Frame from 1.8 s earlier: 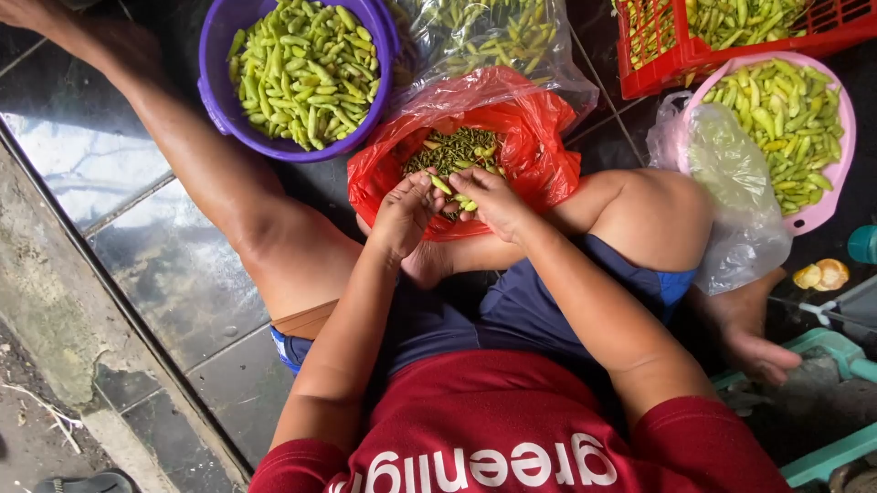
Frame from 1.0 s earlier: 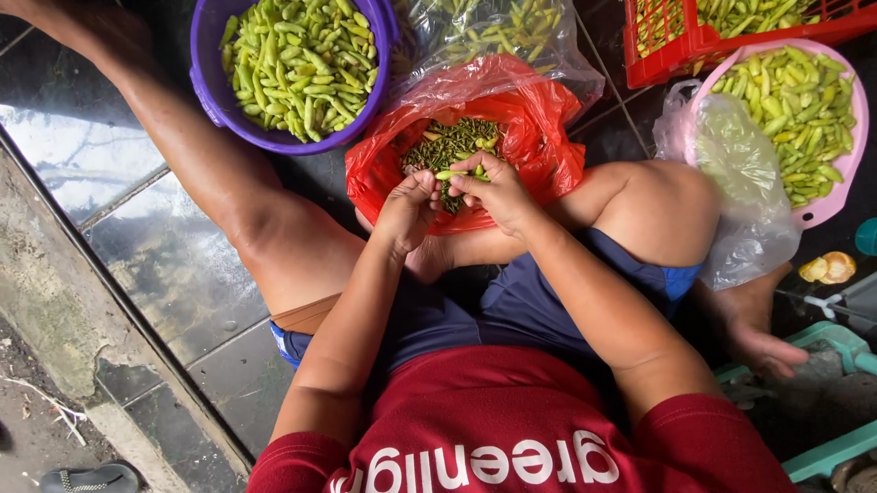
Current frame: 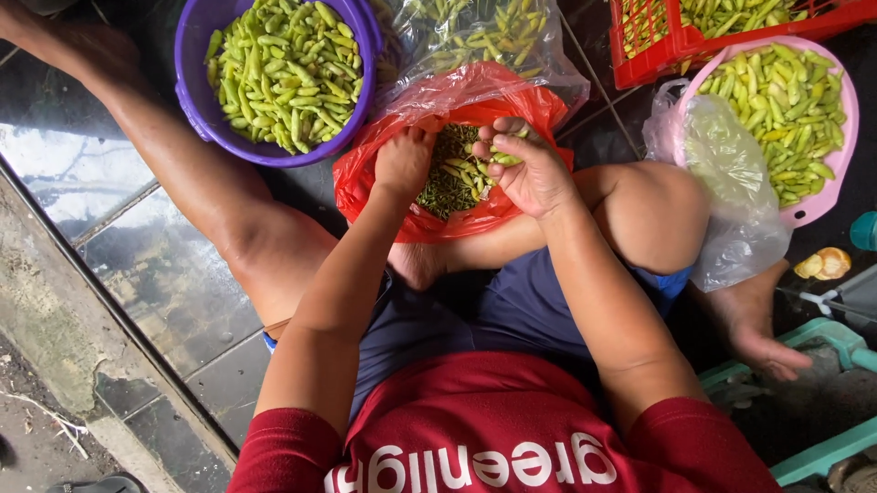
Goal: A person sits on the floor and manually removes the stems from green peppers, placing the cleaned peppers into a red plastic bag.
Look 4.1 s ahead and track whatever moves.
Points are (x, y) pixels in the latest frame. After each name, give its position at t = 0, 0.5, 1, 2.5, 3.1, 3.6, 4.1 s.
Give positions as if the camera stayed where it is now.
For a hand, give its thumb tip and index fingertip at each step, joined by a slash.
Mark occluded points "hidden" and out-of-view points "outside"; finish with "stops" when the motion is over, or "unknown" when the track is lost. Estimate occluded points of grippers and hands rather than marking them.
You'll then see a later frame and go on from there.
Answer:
handful of green peppers: (507, 149) (489, 175) (451, 189) (477, 186) (455, 184) (455, 185) (449, 202)
left hand: (419, 148)/(430, 134) (425, 162)/(420, 164) (421, 178)/(422, 189) (431, 176)/(431, 175) (429, 178)/(429, 180) (424, 179)/(427, 181) (400, 173)/(404, 179)
right hand: (499, 135)/(501, 124) (484, 138)/(474, 151) (440, 186)/(442, 178) (461, 158)/(462, 162) (443, 182)/(445, 173) (443, 179)/(445, 171) (429, 179)/(429, 172)

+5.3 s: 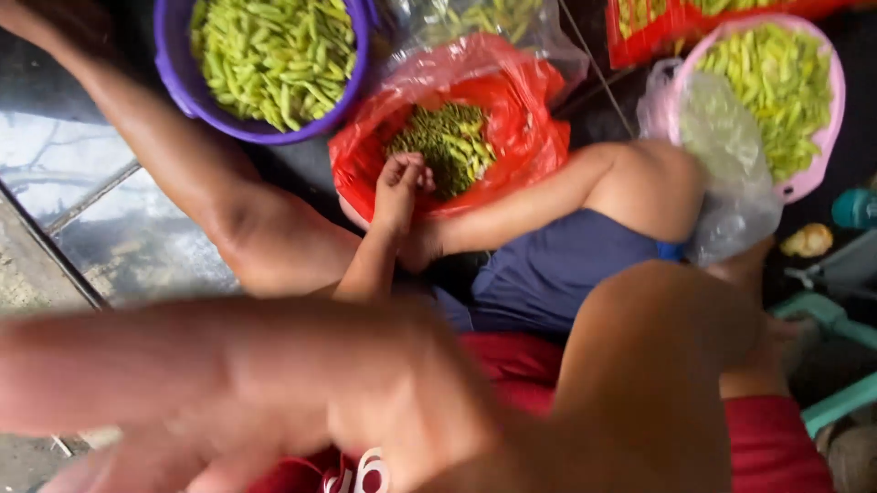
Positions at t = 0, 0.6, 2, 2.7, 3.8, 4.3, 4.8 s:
red plastic bag: (449, 133) (470, 178) (467, 168) (461, 166) (467, 153) stops
left hand: (402, 176)/(402, 169) (476, 241)/(474, 231) (473, 231)/(465, 238) (470, 203)/(463, 204) (442, 173)/(438, 164) (455, 172)/(456, 158) (429, 184)/(422, 164)

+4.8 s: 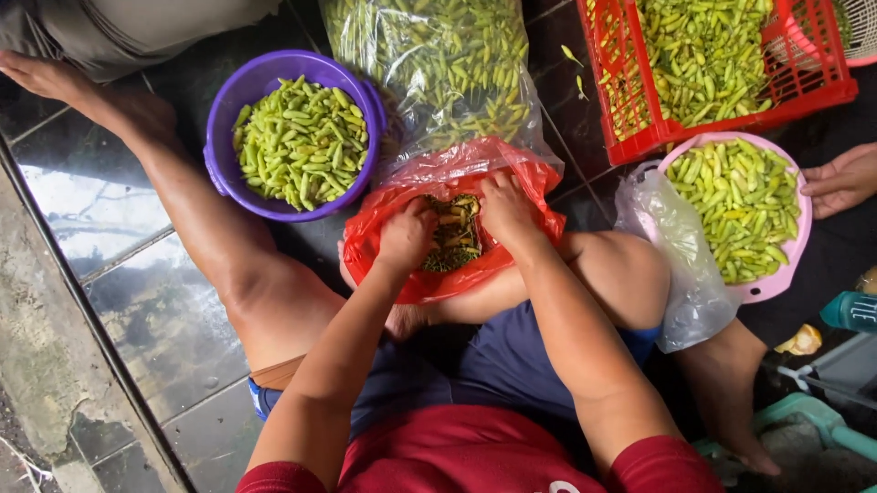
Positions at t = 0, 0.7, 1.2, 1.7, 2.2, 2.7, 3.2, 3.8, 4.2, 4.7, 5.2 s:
handful of green peppers: hidden (444, 237) (463, 201) (480, 206) (439, 227) (444, 237) (479, 202) (466, 225) (443, 231) (437, 231) (442, 246)
left hand: (436, 238)/(430, 220) (434, 241)/(436, 239) (430, 248)/(429, 245) (421, 224)/(425, 213) (429, 240)/(426, 238) (434, 249)/(435, 247) (418, 244)/(417, 239) (415, 237)/(411, 225) (426, 242)/(423, 223) (415, 233)/(417, 233) (421, 242)/(423, 244)
right hand: (481, 203)/(482, 190) (445, 236)/(441, 230) (466, 200)/(460, 195) (487, 186)/(482, 191) (444, 221)/(448, 216) (445, 225)/(443, 227) (490, 179)/(477, 188) (458, 202)/(458, 208) (430, 243)/(431, 222) (435, 237)/(432, 226) (437, 230)/(433, 230)

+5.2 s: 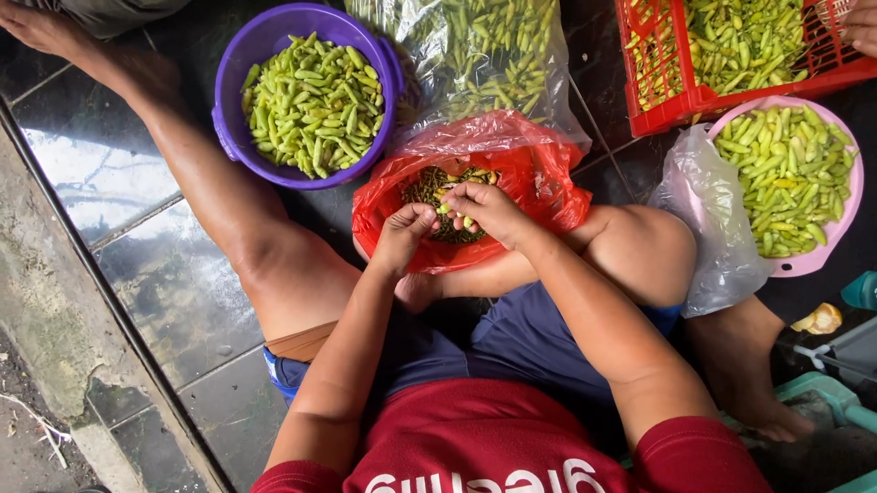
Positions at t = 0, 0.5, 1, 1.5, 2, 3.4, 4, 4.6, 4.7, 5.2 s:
handful of green peppers: (455, 215) (460, 219) hidden hidden hidden (532, 149) (519, 172) (476, 202) (474, 202) (502, 173)
left hand: (434, 211)/(435, 213) (435, 209)/(436, 211) (451, 177)/(442, 178) (442, 183)/(438, 182) (456, 185)/(442, 179) (483, 176)/(477, 173) (486, 177)/(475, 181) (463, 204)/(465, 210) (463, 204)/(465, 210) (471, 210)/(463, 213)
right hand: (450, 198)/(445, 199) (452, 192)/(451, 201) (486, 175)/(481, 171) (506, 175)/(497, 171) (475, 185)/(474, 172) (537, 120)/(527, 122) (505, 144)/(504, 138) (465, 182)/(462, 187) (465, 181)/(462, 187) (500, 138)/(490, 156)

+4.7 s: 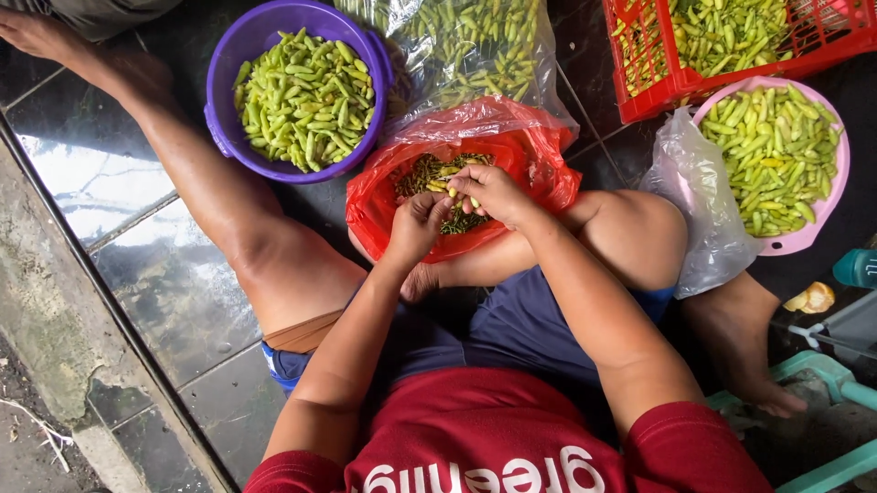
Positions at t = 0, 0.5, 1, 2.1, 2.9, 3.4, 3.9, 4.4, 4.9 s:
handful of green peppers: (463, 199) (490, 168) (505, 155) (462, 199) (506, 165) (463, 180) (459, 196) stops
left hand: (451, 201)/(454, 207) (460, 206)/(452, 209) (469, 159)/(466, 160) (449, 209)/(452, 212) (439, 178)/(433, 174) (444, 189)/(441, 191) (446, 204)/(445, 204) stops
right hand: (453, 178)/(451, 184) (487, 133)/(477, 151) (510, 118)/(497, 131) (451, 176)/(455, 186) (515, 118)/(498, 135) (459, 157)/(462, 162) (448, 171)/(451, 181) stops

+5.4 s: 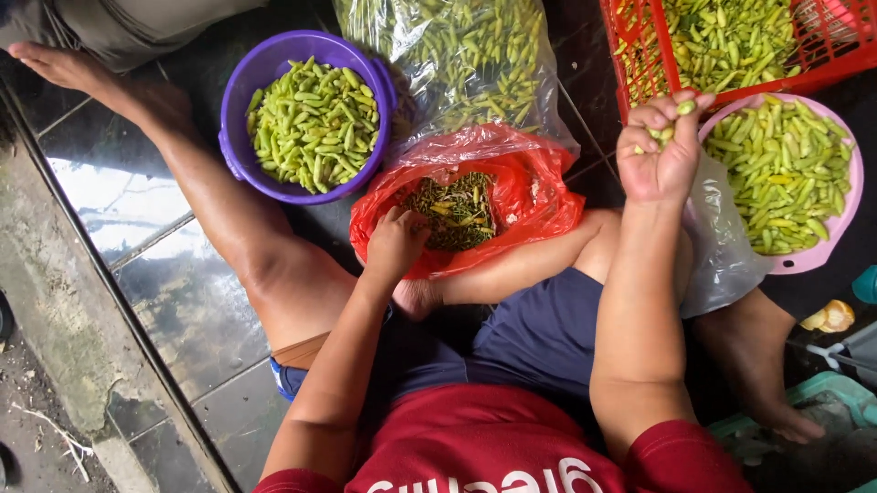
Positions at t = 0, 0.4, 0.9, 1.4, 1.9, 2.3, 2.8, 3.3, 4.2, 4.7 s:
handful of green peppers: (663, 129) (518, 187) (463, 224) (454, 218) (451, 219) (465, 220) (496, 196) (473, 206) (450, 219) (453, 220)
left hand: (426, 231)/(426, 224) (440, 214)/(431, 206) (437, 226)/(430, 220) (430, 225)/(433, 228) (428, 222)/(432, 225) (428, 222)/(430, 224) (443, 232)/(449, 221) (419, 216)/(418, 216) (422, 217)/(425, 223) (425, 214)/(428, 222)
right hand: (699, 101)/(683, 101) (524, 146)/(514, 170) (437, 219)/(439, 210) (438, 221)/(438, 212) (442, 206)/(442, 208) (454, 191)/(450, 200) (500, 158)/(488, 173) (458, 180)/(459, 185) (437, 220)/(437, 212) (449, 198)/(447, 200)

